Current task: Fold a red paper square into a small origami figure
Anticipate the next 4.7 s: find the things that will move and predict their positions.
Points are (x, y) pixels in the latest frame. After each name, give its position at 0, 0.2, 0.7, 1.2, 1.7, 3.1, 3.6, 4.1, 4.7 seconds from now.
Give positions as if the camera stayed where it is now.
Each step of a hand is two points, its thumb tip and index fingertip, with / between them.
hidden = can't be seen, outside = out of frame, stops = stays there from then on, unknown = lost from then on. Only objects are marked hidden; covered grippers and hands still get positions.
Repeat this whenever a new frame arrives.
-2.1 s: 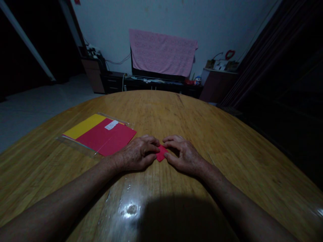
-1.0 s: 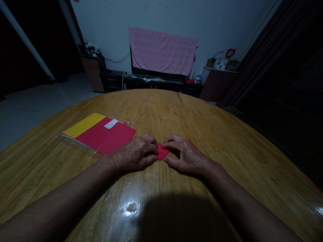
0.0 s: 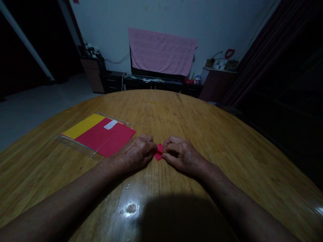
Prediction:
left hand: (154, 150)/(155, 153) (154, 149)/(152, 154) (153, 148)/(151, 151) (154, 147)/(150, 151) (151, 146)/(147, 152) (152, 146)/(147, 152) (154, 145)/(148, 151) (154, 146)/(149, 150) (154, 146)/(155, 148)
right hand: (164, 153)/(166, 159) (165, 153)/(163, 156) (166, 151)/(166, 156) (165, 148)/(169, 154) (165, 147)/(169, 153) (163, 144)/(170, 152) (163, 144)/(171, 152) (169, 142)/(170, 151) (167, 148)/(168, 152)

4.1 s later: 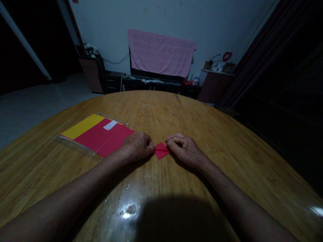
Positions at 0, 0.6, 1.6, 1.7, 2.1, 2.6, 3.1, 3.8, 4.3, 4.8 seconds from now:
left hand: (153, 147)/(149, 150) (154, 147)/(155, 149) (156, 148)/(159, 151) (156, 148)/(158, 152) (156, 148)/(159, 150) (158, 149)/(159, 151) stops
right hand: (168, 143)/(169, 152) (167, 149)/(167, 153) (165, 147)/(162, 144) (165, 147)/(162, 144) (166, 147)/(163, 144) (166, 147)/(163, 145) (172, 143)/(167, 141) (168, 146)/(166, 147) stops

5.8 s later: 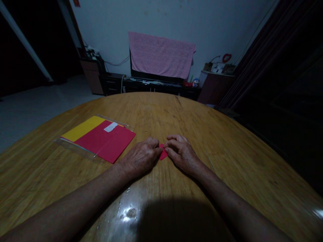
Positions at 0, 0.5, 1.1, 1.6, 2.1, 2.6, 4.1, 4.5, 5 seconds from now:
small folded red paper: (163, 151) (163, 151) (162, 151) (162, 152) (162, 151) (161, 152) (162, 152) (162, 143) (166, 141)
left hand: (160, 153)/(159, 155) (161, 155)/(161, 156) (157, 153)/(159, 156) (156, 152)/(158, 155) (155, 152)/(159, 154) (154, 150)/(156, 153) (159, 149)/(163, 138) (160, 141)/(159, 129) (166, 144)/(166, 142)
right hand: (167, 148)/(165, 149) (166, 148)/(165, 150) (168, 149)/(165, 150) (167, 149)/(165, 150) (167, 148)/(168, 150) (169, 149)/(170, 151) (163, 151)/(163, 148) (163, 143)/(164, 136) (165, 143)/(168, 134)

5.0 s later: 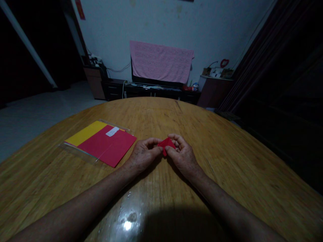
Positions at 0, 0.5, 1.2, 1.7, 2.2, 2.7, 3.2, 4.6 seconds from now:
small folded red paper: (166, 145) (165, 146) (165, 153) (165, 157) stops
left hand: (166, 148)/(166, 145) (162, 146)/(159, 145) (158, 154)/(160, 155) (162, 159)/(160, 161) (163, 153)/(159, 159) (162, 154)/(158, 159) (158, 149)/(155, 155) (159, 155)/(160, 158)
right hand: (165, 147)/(168, 138) (164, 150)/(166, 137) (170, 154)/(166, 155) (170, 162)/(172, 166) (169, 156)/(170, 162) (170, 156)/(171, 160) (170, 157)/(170, 159) (169, 155)/(168, 158)

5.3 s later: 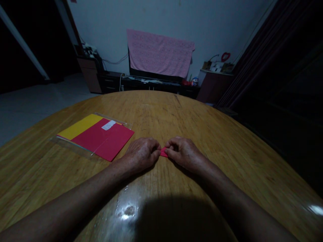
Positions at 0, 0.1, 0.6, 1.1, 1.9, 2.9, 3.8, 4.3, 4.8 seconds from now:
small folded red paper: (164, 152) (164, 153) (161, 148) (163, 144) (164, 145) (162, 146) (162, 145) (162, 145) (160, 142)
left hand: (157, 150)/(159, 152) (157, 151)/(159, 153) (159, 149)/(160, 150) (160, 147)/(161, 149) (160, 145)/(163, 146) (161, 145)/(162, 147) (162, 142)/(159, 147) (162, 142)/(161, 146) (159, 138)/(155, 142)
right hand: (167, 150)/(167, 152) (167, 151)/(167, 151) (163, 149)/(165, 151) (164, 148)/(162, 142) (163, 147)/(162, 146) (164, 145)/(159, 145) (162, 144)/(160, 144) (161, 143)/(160, 144) (164, 140)/(163, 143)

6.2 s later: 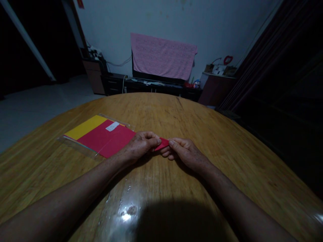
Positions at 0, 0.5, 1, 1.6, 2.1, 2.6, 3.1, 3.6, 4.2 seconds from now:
small folded red paper: (163, 144) (161, 148) (160, 144) (167, 131) (168, 128) (167, 127) (168, 125) (167, 127) (169, 124)
left hand: (162, 141)/(158, 144) (164, 145)/(160, 148) (160, 140)/(158, 144) (166, 131)/(166, 132) (171, 134)/(169, 127) (168, 131)/(168, 127) (170, 131)/(171, 126) (163, 130)/(169, 119) (165, 129)/(165, 130)
right hand: (167, 141)/(163, 149) (163, 147)/(165, 153) (159, 145)/(165, 149) (166, 130)/(168, 138) (167, 128)/(168, 135) (167, 127)/(167, 134) (169, 126)/(169, 132) (167, 125)/(168, 133) (170, 124)/(171, 132)

